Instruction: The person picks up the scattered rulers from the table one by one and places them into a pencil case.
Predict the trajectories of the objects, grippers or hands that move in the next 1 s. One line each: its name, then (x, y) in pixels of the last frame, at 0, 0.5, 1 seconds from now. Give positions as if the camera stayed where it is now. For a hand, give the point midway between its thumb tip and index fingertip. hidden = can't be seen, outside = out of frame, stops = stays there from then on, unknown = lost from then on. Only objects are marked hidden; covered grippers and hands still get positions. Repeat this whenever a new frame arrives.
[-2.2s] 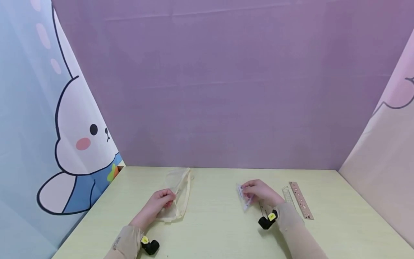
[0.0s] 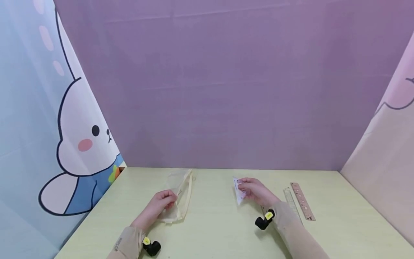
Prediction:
small clear triangle ruler: (239, 191) (232, 187) (222, 186)
right hand: (236, 186) (230, 182) (219, 181)

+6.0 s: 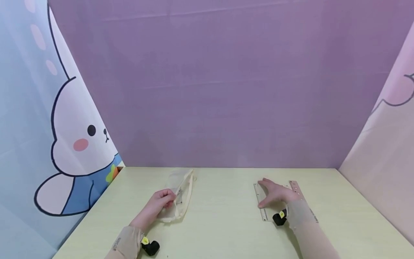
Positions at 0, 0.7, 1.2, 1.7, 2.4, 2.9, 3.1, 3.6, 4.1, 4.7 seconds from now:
clear straight ruler with dark marks: (261, 202) (260, 205) (260, 208) (263, 214) (262, 213) (262, 214) (255, 204) (254, 199) stops
right hand: (258, 195) (257, 197) (257, 198) (255, 197) (261, 209) (259, 206) (254, 198) (253, 190) stops

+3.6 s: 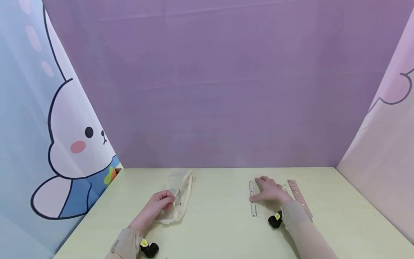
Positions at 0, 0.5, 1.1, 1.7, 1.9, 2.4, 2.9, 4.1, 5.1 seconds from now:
clear straight ruler with dark marks: (253, 199) (253, 199) (252, 200) (254, 197) (255, 194) (250, 193) (250, 193) (243, 194) (244, 194)
right hand: (251, 189) (250, 191) (250, 190) (250, 189) (250, 189) (248, 186) (248, 186) (241, 187) (242, 187)

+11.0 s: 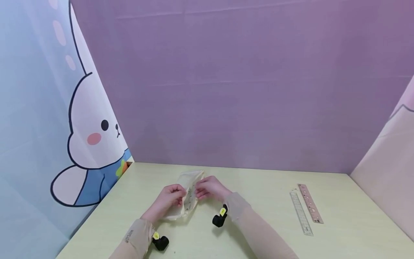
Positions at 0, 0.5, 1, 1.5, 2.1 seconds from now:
right hand: (193, 187) (191, 189) (189, 191) (188, 192) (217, 181)

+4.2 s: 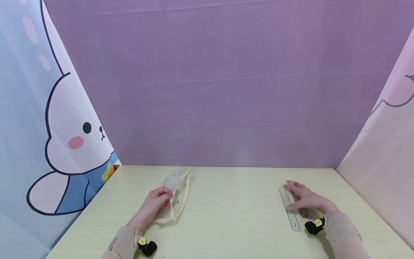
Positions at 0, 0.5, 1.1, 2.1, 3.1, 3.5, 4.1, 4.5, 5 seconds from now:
clear straight ruler with fine scale: (289, 209) (289, 209) (289, 210) (285, 209) (278, 215) (278, 214) (276, 205) (273, 198) (269, 195)
right hand: (285, 196) (285, 198) (284, 201) (280, 198) (273, 203) (272, 203) (271, 195) (269, 187) (266, 185)

